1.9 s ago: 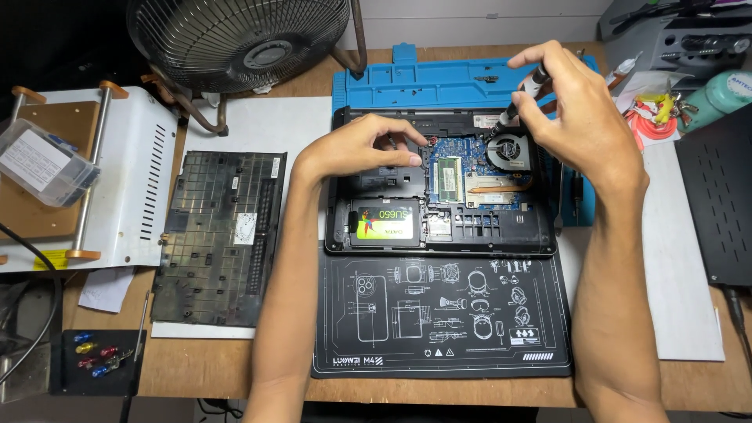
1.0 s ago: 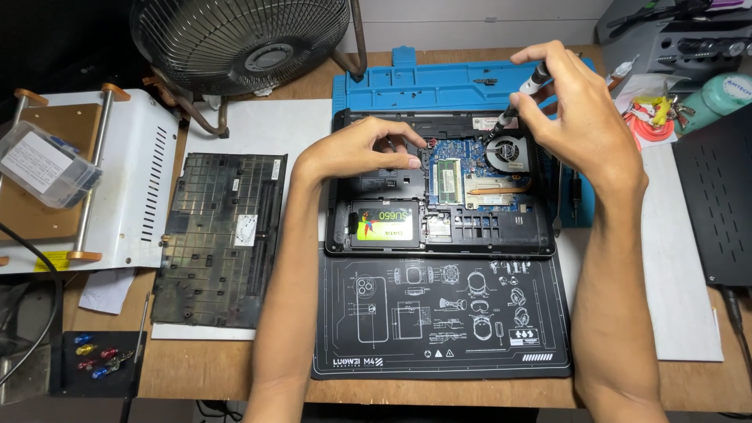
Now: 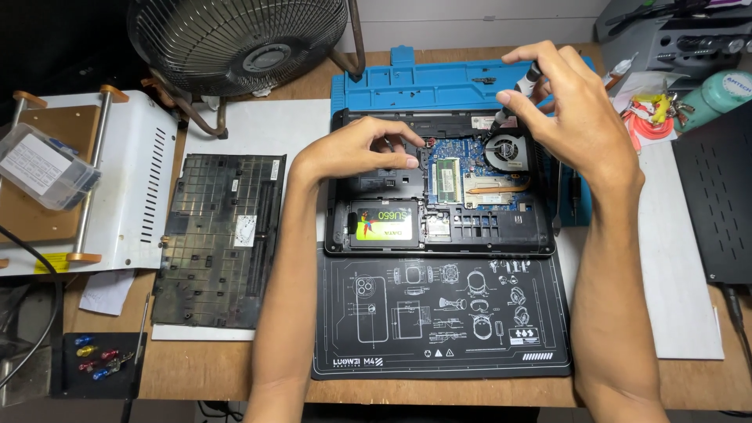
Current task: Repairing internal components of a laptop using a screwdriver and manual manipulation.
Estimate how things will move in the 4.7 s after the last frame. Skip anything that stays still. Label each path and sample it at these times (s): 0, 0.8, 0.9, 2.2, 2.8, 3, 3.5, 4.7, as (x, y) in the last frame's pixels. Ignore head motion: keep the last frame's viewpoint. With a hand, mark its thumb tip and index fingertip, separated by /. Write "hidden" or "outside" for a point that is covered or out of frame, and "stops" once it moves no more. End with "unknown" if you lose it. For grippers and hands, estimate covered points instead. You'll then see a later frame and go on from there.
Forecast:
left hand: (415, 165)/(424, 150) (414, 165)/(423, 151) (413, 164)/(423, 150) (408, 159)/(418, 147) (401, 136)/(407, 132) stops
right hand: (505, 97)/(507, 64) (513, 96)/(513, 55) (511, 97)/(510, 64) (510, 93)/(509, 69) (507, 100)/(519, 68) (508, 100)/(524, 75) (502, 98)/(523, 83) (498, 97)/(519, 82)

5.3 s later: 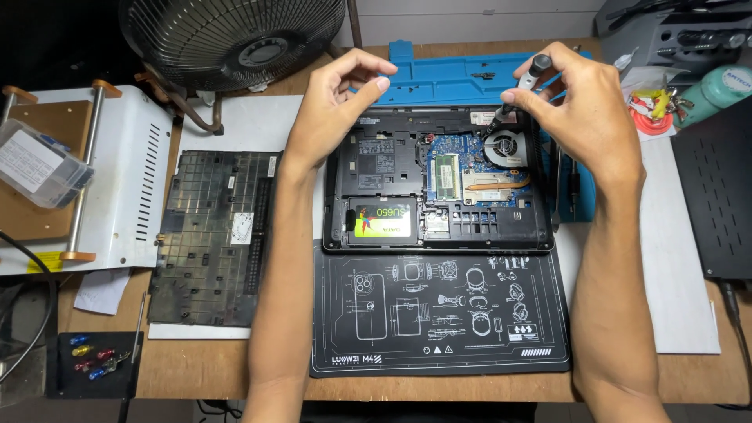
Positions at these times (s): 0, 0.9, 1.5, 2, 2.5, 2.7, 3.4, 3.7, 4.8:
black and white precision screwdriver: (517, 96) (521, 95) (449, 90) (317, 63) stops
left hand: (385, 82)/(395, 76) (430, 102)/(436, 101) (444, 127)/(436, 123) (329, 75)/(335, 57) (330, 82)/(341, 62) (328, 81)/(338, 66) (343, 73)/(302, 40) (336, 72)/(298, 15) (324, 68)/(309, 18)
right hand: (502, 97)/(523, 82) (508, 97)/(520, 87) (445, 108)/(470, 78) (473, 86)/(482, 70) (480, 84)/(489, 71) (485, 83)/(491, 72) (489, 82)/(496, 71) stops

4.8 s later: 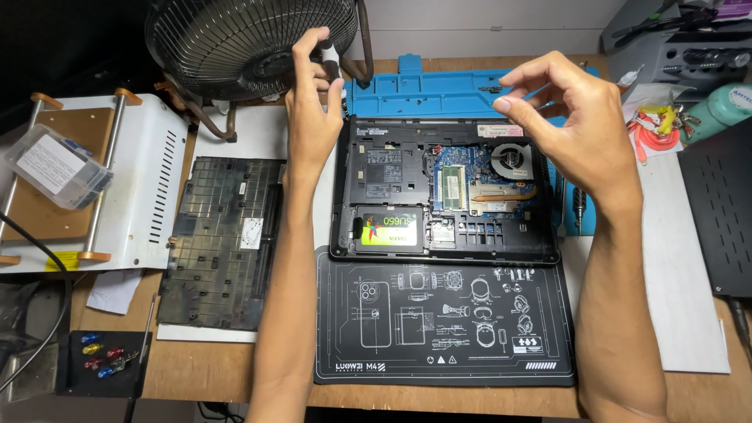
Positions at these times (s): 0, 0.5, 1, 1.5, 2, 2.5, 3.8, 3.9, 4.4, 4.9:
right hand: (499, 99)/(505, 88) (493, 102)/(499, 92) (492, 106)/(495, 95) (490, 108)/(497, 96) (491, 107)/(495, 95) (489, 109)/(495, 97) stops

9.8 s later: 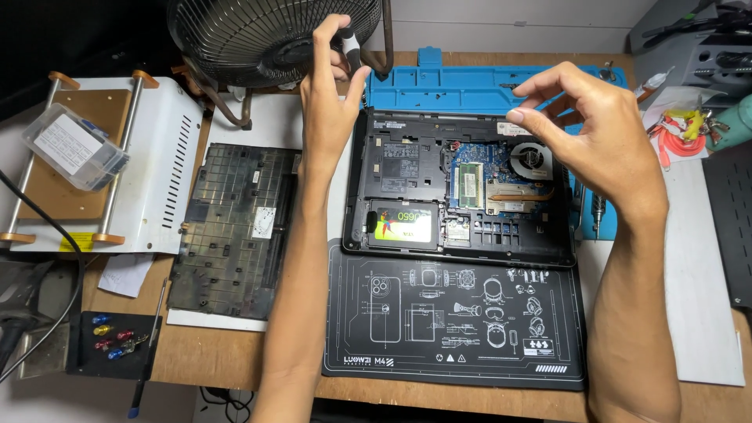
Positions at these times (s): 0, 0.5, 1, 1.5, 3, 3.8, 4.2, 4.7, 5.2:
black and white precision screwdriver: (355, 61) (350, 60) (355, 60) (351, 61) (356, 60) (489, 83) (520, 97) (540, 94) (553, 91)
left hand: (365, 70)/(345, 25) (351, 68)/(336, 21) (358, 67)/(344, 20) (358, 66)/(343, 15) (362, 63)/(346, 18) (484, 108)/(475, 13) (512, 136)/(504, 42) (484, 151)/(480, 156) (481, 141)/(481, 149)
right hand: (511, 113)/(520, 100) (514, 113)/(521, 99) (516, 112)/(523, 98) (517, 112)/(524, 98) (517, 112)/(524, 98) (494, 115)/(504, 82) (502, 104)/(507, 92) (535, 90)/(538, 73) (545, 86)/(559, 70)

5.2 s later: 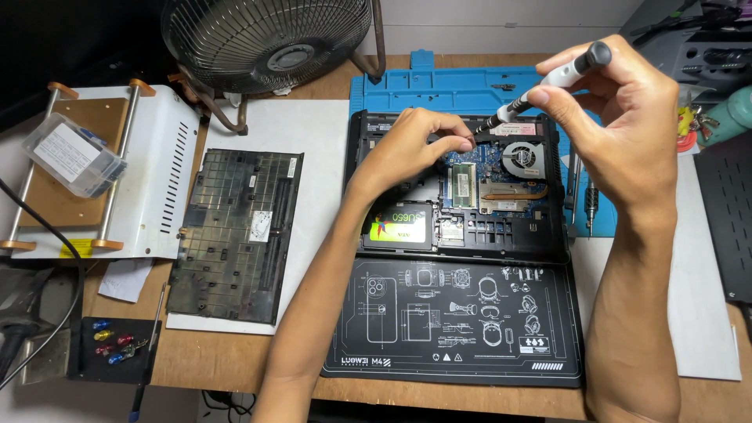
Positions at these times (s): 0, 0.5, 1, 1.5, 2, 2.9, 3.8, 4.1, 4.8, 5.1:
black and white precision screwdriver: (538, 92) (543, 99) (534, 111) (528, 117) (527, 163) (545, 183) (556, 186) (555, 186) (552, 183) (554, 178)
left hand: (472, 142)/(472, 150) (471, 145)/(473, 153) (477, 149)/(482, 143) (465, 132)/(473, 132) (476, 147)/(484, 140) (477, 153)/(483, 144) (549, 215)/(535, 194) (542, 202)/(545, 197) (539, 202)/(539, 202) (535, 198)/(536, 199)
right hand: (530, 86)/(543, 71) (531, 98)/(547, 79) (519, 122)/(538, 89) (514, 128)/(531, 99) (519, 179)/(534, 152) (536, 198)/(549, 180) (530, 200)/(569, 195) (560, 194)/(565, 178) (551, 197)/(552, 184) (547, 195)/(550, 173)

